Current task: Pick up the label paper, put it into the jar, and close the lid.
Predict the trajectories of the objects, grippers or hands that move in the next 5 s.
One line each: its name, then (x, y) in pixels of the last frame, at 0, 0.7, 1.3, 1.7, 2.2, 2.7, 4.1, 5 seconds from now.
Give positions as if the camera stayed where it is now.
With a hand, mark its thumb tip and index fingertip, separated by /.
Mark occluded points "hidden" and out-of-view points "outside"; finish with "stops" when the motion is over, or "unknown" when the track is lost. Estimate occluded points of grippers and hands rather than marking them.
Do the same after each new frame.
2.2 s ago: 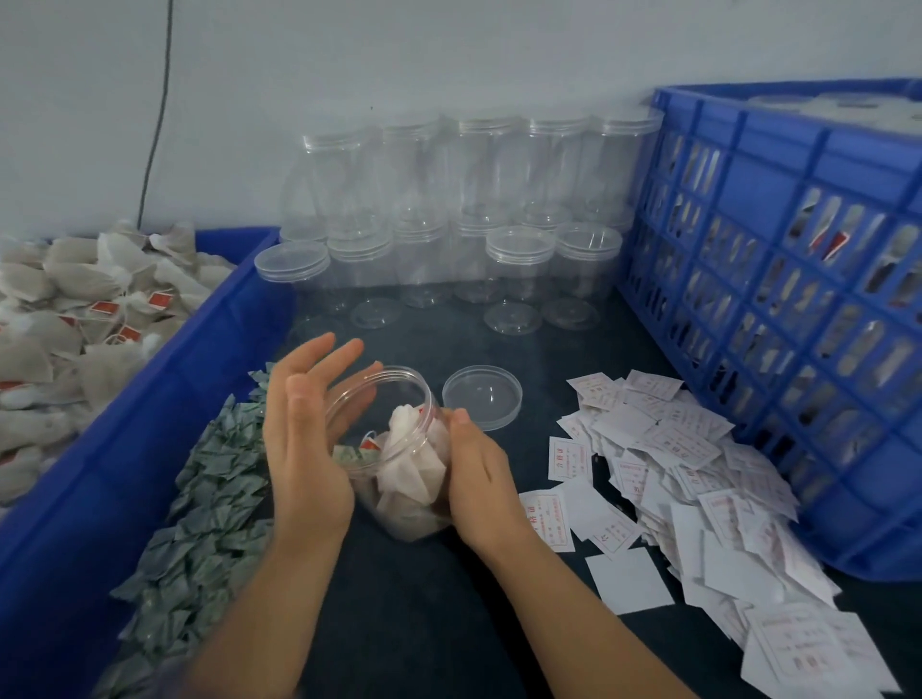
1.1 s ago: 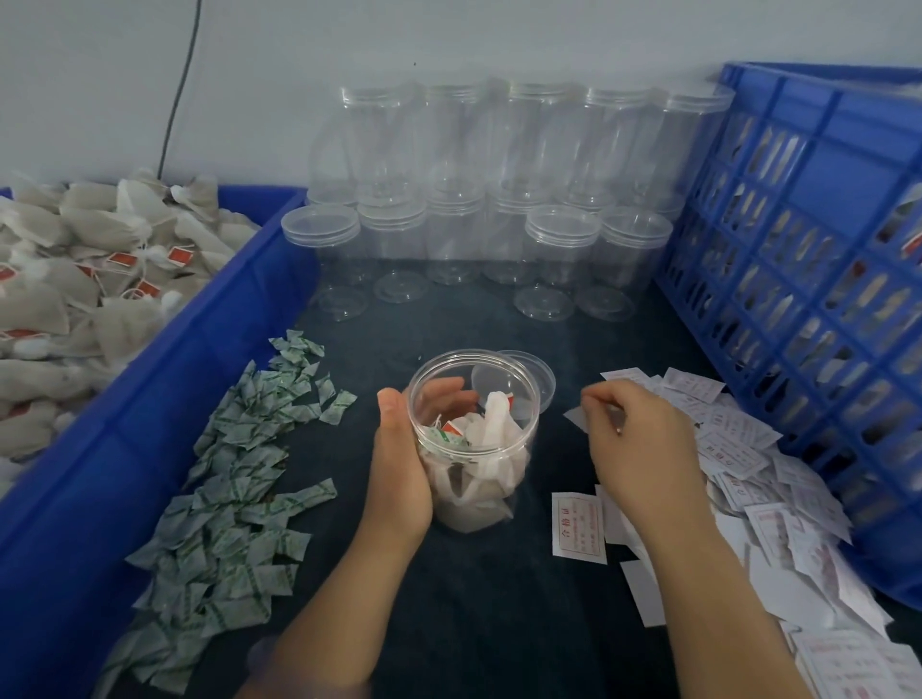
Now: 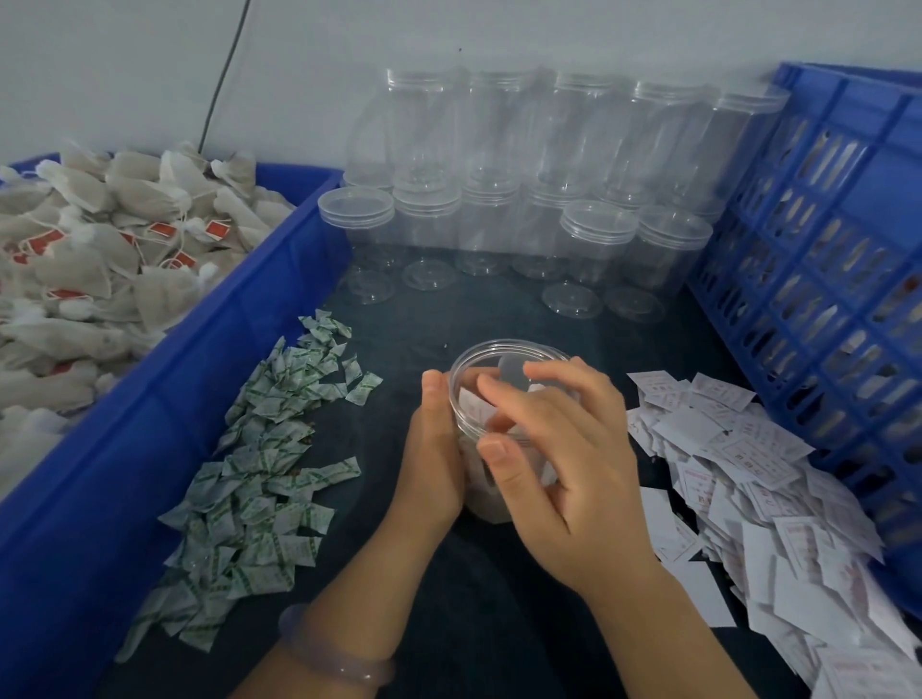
clear plastic jar: (497, 440) (497, 437) (510, 438) (485, 428) (488, 424) (483, 435) (465, 431) (464, 435)
clear round jar lid: (538, 375) (538, 375) (538, 375) (540, 371) (539, 302) (481, 346) (460, 362) (459, 371)
white label paper with red print: (478, 406) (481, 412) (486, 410) (457, 400) (464, 397) hidden (447, 388) (442, 390)
left hand: (438, 361)/(518, 382) (442, 365)/(519, 382) (435, 363)/(511, 379) (414, 352)/(487, 368) (416, 353)/(490, 369) (409, 343)/(478, 337) (398, 343)/(472, 356) (388, 345)/(470, 362)
right hand: (508, 409)/(482, 387) (479, 411)/(475, 392) (604, 380)/(579, 337) (523, 379)/(563, 366) (536, 321)/(514, 299) (423, 415)/(415, 320) (413, 407)/(385, 316) (389, 385)/(393, 340)

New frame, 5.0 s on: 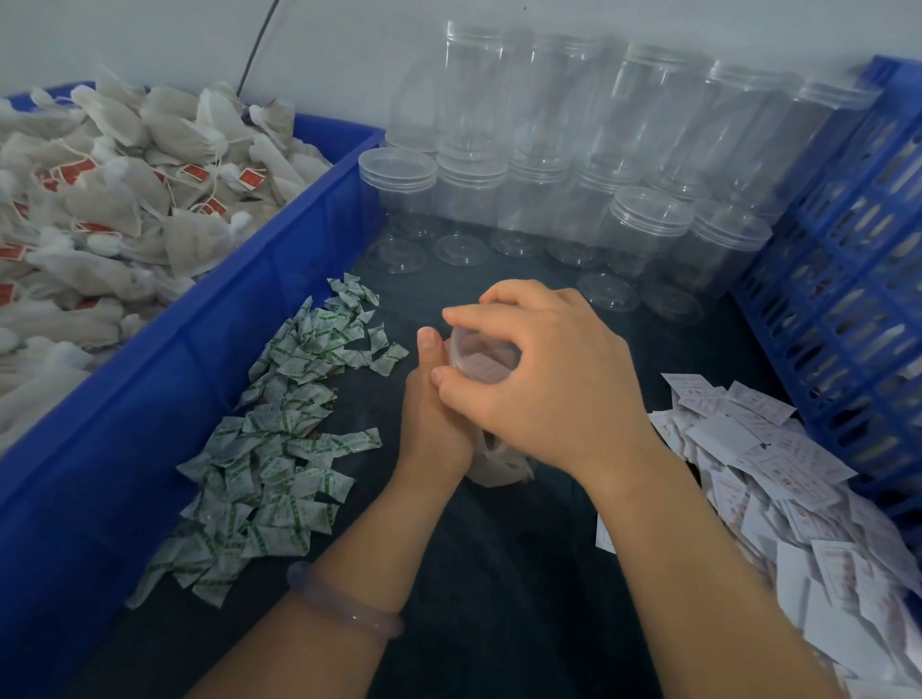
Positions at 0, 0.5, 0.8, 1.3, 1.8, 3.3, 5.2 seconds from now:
clear plastic jar: (497, 418) (506, 424) (504, 425) (500, 416) (500, 421) (512, 416) (509, 388)
clear round jar lid: (501, 350) (515, 361) (513, 361) (509, 353) (518, 363) (524, 350) (518, 339)
white label paper with red print: (486, 369) (502, 381) (498, 382) (489, 375) (486, 381) (507, 372) (498, 359)
left hand: (427, 315)/(510, 343) (492, 352)/(496, 331) (441, 319)/(522, 351) (497, 376)/(495, 352) (430, 317)/(523, 345) (557, 457)/(511, 339) (520, 387)/(536, 372)
right hand: (428, 357)/(433, 310) (465, 404)/(450, 300) (453, 404)/(444, 303) (434, 368)/(449, 284) (494, 451)/(477, 307) (459, 392)/(464, 300) (451, 353)/(497, 297)

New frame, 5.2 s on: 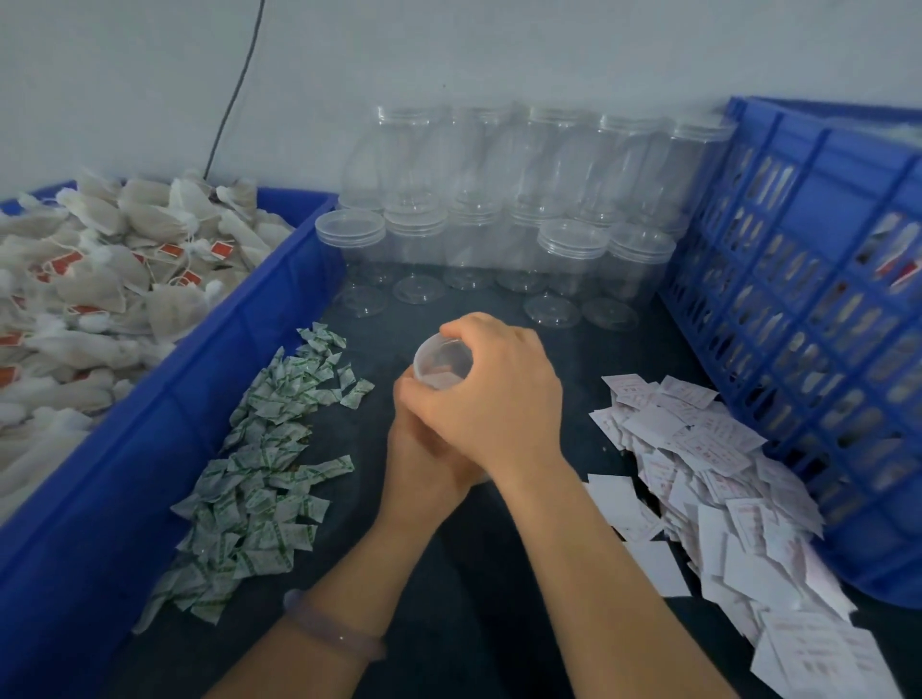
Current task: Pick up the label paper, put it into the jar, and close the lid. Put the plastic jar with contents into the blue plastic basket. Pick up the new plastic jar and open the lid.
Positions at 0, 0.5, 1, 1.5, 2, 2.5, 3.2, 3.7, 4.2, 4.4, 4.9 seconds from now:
clear plastic jar: (458, 404) (601, 522) hidden outside outside outside hidden hidden hidden hidden hidden
clear round jar lid: (455, 360) (615, 468) hidden outside outside outside hidden hidden hidden hidden hidden
white label paper with red print: (442, 379) (605, 497) hidden hidden hidden hidden hidden hidden hidden hidden hidden
clear plastic jar: (411, 159) (411, 159) (411, 159) (411, 159) (411, 159) (411, 159) (411, 159) (409, 162) (417, 167) (450, 232) (473, 435)
clear round jar lid: (409, 114) (409, 114) (409, 114) (409, 114) (409, 114) (409, 114) (409, 114) (407, 114) (416, 117) (453, 176) (488, 376)
right hand: (399, 378)/(434, 328) (546, 532)/(605, 461) unknown

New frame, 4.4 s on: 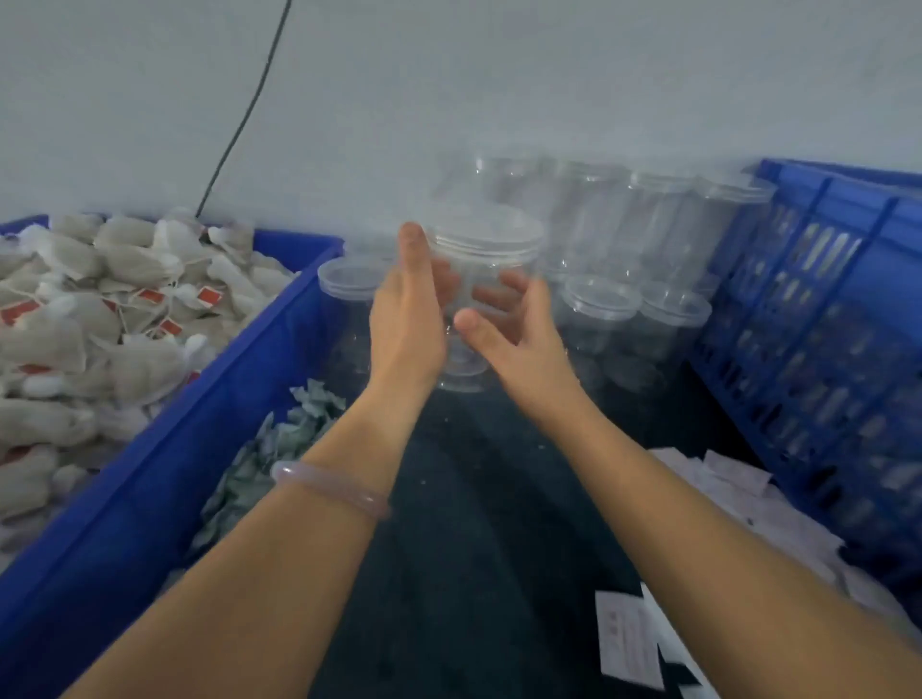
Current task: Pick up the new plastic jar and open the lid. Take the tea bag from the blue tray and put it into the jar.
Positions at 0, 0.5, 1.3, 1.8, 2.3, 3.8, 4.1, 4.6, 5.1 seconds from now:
clear plastic jar: (480, 293) (514, 556) (527, 510) (529, 660) (500, 600) (449, 485) (420, 500) (285, 491) (292, 499)
clear round jar lid: (487, 231) (541, 484) (556, 433) (568, 509) (528, 470) (524, 524) stops
left hand: (397, 212)/(458, 262) (449, 472)/(499, 469) (499, 493)/(489, 440) (538, 571)/(596, 526) (491, 590)/(543, 534) (470, 540)/(431, 415) (341, 427)/(383, 410) (63, 415)/(94, 393) (95, 275)/(100, 272)
right hand: (436, 314)/(489, 273) (514, 553)/(544, 411) (484, 458)/(508, 384) (548, 553)/(480, 457) (510, 509)/(481, 403) (504, 428)/(462, 412) (381, 589)/(419, 409) (233, 587)/(310, 432) (238, 596)/(313, 445)

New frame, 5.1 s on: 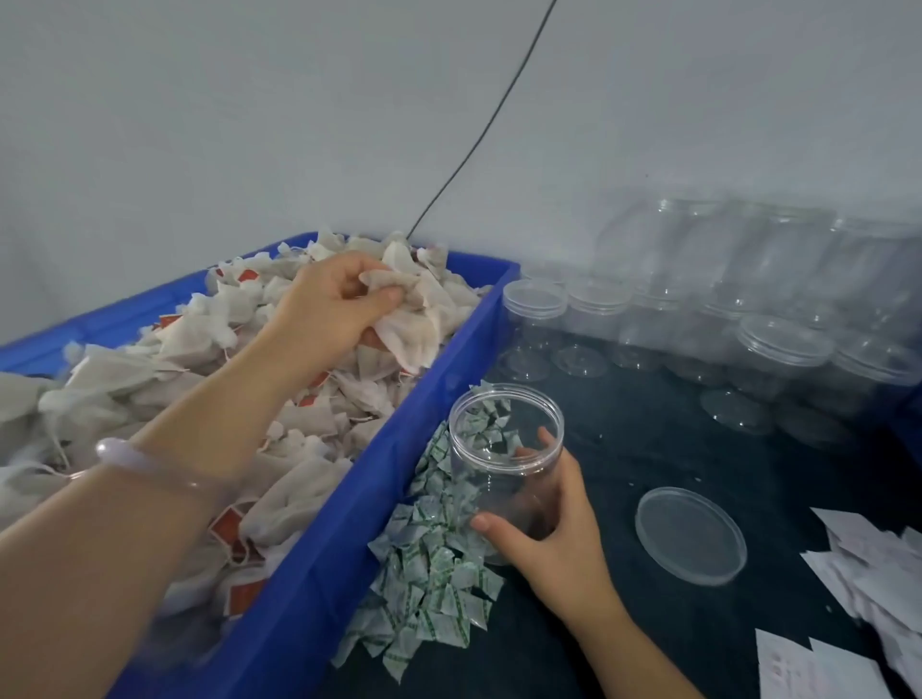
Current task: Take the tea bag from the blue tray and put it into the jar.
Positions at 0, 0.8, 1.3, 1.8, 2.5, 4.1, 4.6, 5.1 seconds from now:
white tea bag with red tag: (406, 326) (506, 505) (507, 507) (507, 508) (506, 513) hidden hidden hidden
white tea bag with red tag: hidden hidden (381, 366) (450, 328) (510, 463) (512, 464) (522, 466) (522, 463)
white tea bag with red tag: hidden hidden hidden hidden hidden (469, 378) (491, 492) (490, 493)
left hand: (398, 288)/(404, 286) (361, 350)/(370, 344) (374, 375)/(365, 383) (426, 280)/(462, 265) (376, 399)/(386, 338) (512, 379)/(479, 351) (526, 417)/(523, 431) (411, 383)/(402, 394)

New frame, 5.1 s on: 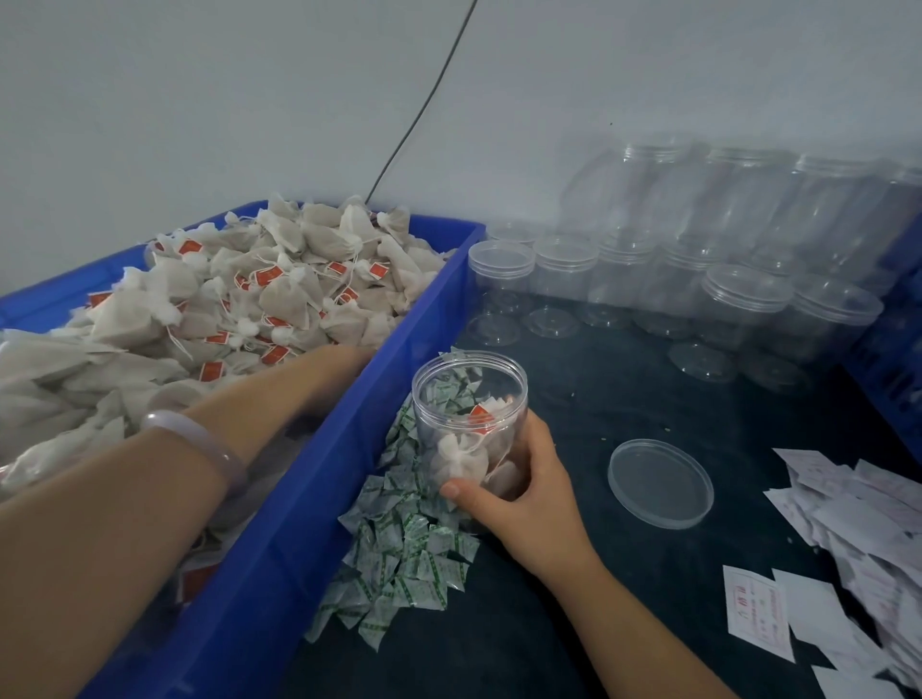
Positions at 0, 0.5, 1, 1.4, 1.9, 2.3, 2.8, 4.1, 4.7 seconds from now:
white paper slip: hidden hidden (331, 292) hidden hidden hidden (314, 354) hidden hidden
white tea bag with red tag: hidden hidden hidden hidden (337, 322) (464, 344) (493, 452) stops
white tea bag with red tag: hidden hidden hidden hidden hidden hidden hidden (349, 315) (364, 334)
left hand: (376, 352)/(369, 365) (369, 322)/(369, 325) (336, 281)/(346, 274) (356, 379)/(367, 391) (326, 296)/(346, 311) (499, 346)/(499, 331) (207, 304)/(146, 276) (336, 271)/(329, 279) (394, 298)/(397, 311)

